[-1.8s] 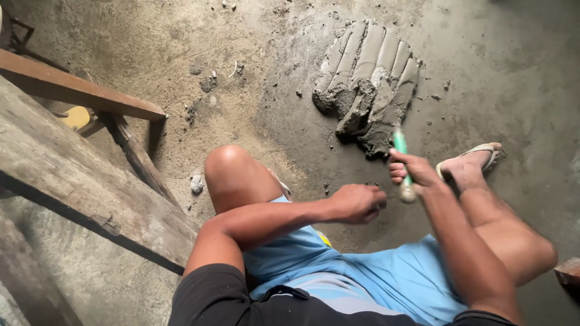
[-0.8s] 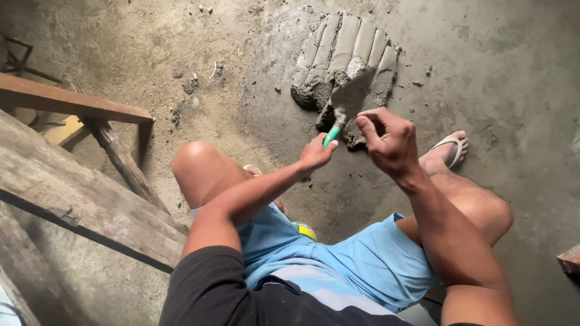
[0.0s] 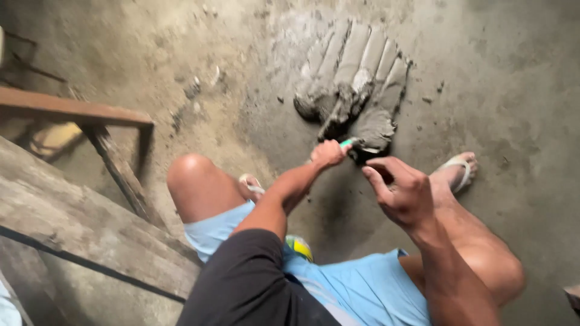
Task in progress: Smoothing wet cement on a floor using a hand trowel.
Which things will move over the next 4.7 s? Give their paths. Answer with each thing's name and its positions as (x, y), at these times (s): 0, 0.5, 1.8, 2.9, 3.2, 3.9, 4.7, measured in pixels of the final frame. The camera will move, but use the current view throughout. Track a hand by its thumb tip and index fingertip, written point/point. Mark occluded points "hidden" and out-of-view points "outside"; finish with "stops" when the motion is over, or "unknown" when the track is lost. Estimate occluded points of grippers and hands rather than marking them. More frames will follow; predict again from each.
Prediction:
green-handled hand trowel: (356, 142) (344, 135) (346, 150) (360, 135) (385, 142) (457, 126) (362, 123)
left hand: (349, 145)/(335, 151) (339, 143)/(343, 162) (338, 158)/(341, 176) (353, 140)/(363, 159) (375, 152)/(394, 170) (322, 172)/(320, 153) (313, 156)/(311, 134)
right hand: (365, 166)/(365, 164) (413, 164)/(408, 172) (493, 164)/(476, 177) (458, 159)/(454, 165) (381, 156)/(383, 161) (443, 139)/(460, 146) (373, 154)/(374, 129)

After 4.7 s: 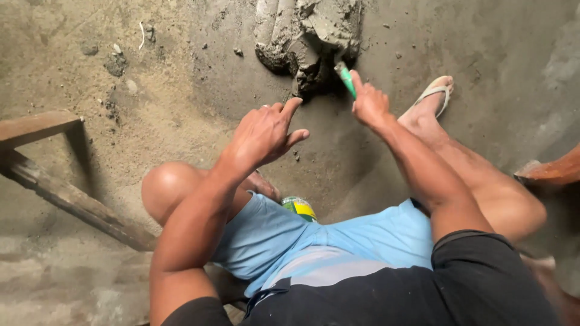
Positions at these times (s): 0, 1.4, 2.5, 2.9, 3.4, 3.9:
green-handled hand trowel: (341, 67) outside (354, 63) (311, 106) (249, 99) (296, 75)
left hand: (308, 133)/(298, 104) (306, 159)/(298, 158) (324, 169)/(317, 162) (311, 222)/(305, 218) (314, 179)/(303, 174) (320, 141)/(302, 138)
right hand: (359, 103)/(356, 72) outside (376, 88)/(379, 80) (305, 134)/(315, 138) (244, 116)/(251, 126) (278, 86)/(285, 98)

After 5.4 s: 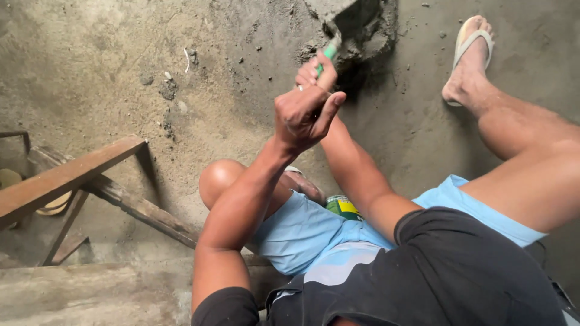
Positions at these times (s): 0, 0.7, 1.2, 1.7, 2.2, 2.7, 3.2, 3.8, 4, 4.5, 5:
green-handled hand trowel: (334, 43) (379, 99) (299, 86) (259, 41) (309, 73) (300, 107) (283, 123) (292, 80) (286, 95) (264, 87) (294, 59)
left hand: (339, 95)/(326, 110) (364, 124)/(351, 132) (246, 133)/(272, 127) (244, 91)/(266, 91) (240, 95)/(263, 95) (245, 108)/(265, 125) (244, 107)/(264, 122) (231, 105)/(257, 116) (233, 111)/(259, 112) (209, 105)/(241, 100) (207, 93)/(245, 83)
right hand: (318, 52)/(319, 67) (365, 115)/(369, 129) (288, 113)/(300, 116) (247, 47)/(250, 54) (295, 103)/(303, 102) (299, 130)/(309, 130) (281, 131)/(289, 138) (290, 94)/(295, 103) (284, 105)/(290, 114) (262, 102)/(271, 107) (295, 45)/(293, 43)

